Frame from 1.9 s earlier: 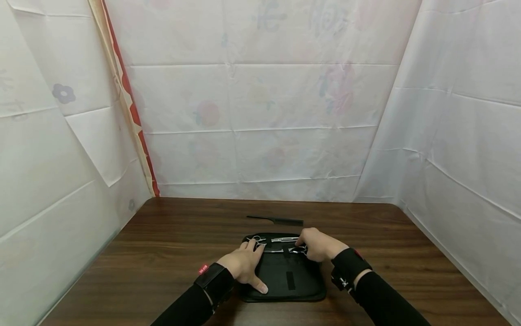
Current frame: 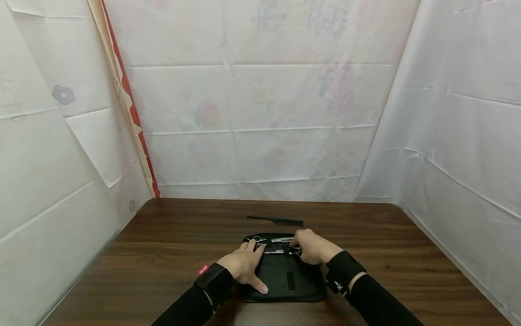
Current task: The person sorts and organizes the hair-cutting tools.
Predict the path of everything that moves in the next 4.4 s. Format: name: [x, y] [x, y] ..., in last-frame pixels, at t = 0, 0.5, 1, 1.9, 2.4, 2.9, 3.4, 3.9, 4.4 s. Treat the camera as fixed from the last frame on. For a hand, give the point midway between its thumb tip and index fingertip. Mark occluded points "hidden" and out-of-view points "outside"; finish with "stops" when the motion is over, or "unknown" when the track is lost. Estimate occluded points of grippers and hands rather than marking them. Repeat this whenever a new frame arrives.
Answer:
right hand: [292, 252] [289, 253] [288, 252] [288, 253] [289, 253] [288, 254] [287, 249] [289, 227] [286, 221]

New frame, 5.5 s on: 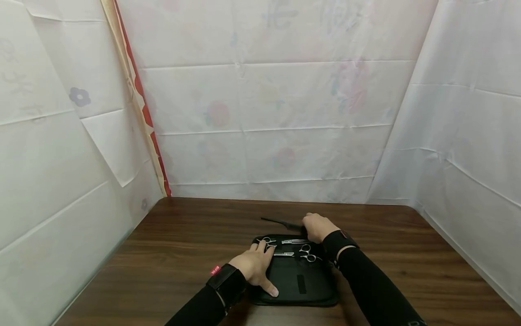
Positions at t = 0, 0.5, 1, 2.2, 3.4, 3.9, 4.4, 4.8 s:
right hand: [301, 234] [302, 236] [301, 234] [303, 232] [298, 237] [294, 239] [292, 241] unknown

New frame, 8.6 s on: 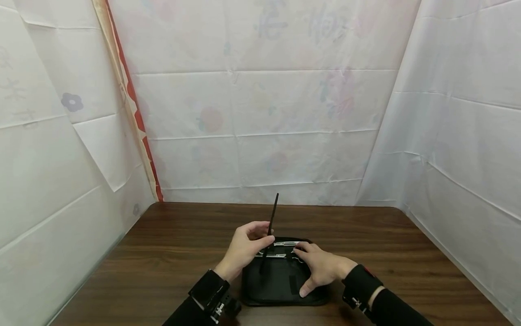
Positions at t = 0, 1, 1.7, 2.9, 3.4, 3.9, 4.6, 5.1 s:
black tail comb: [269, 235] [266, 238] [265, 246] [260, 260] [257, 268] [256, 271] [255, 274] [256, 276]
left hand: [265, 232] [266, 239] [264, 250] [254, 267] [250, 274] [248, 277] [246, 281] [246, 282]

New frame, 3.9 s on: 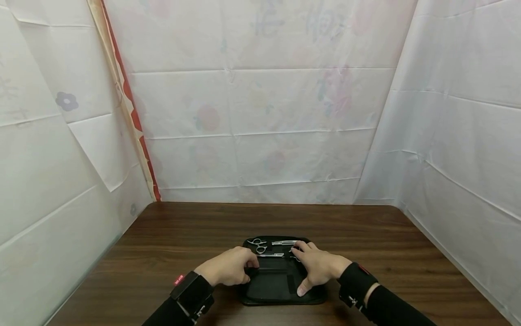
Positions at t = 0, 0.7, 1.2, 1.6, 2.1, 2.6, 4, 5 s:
black tail comb: [254, 271] [253, 274] [254, 275] [255, 276] [256, 277] [258, 277] [266, 280] [270, 282]
left hand: [246, 277] [244, 281] [244, 282] [244, 283] [246, 285] [247, 286] [254, 287] [258, 289]

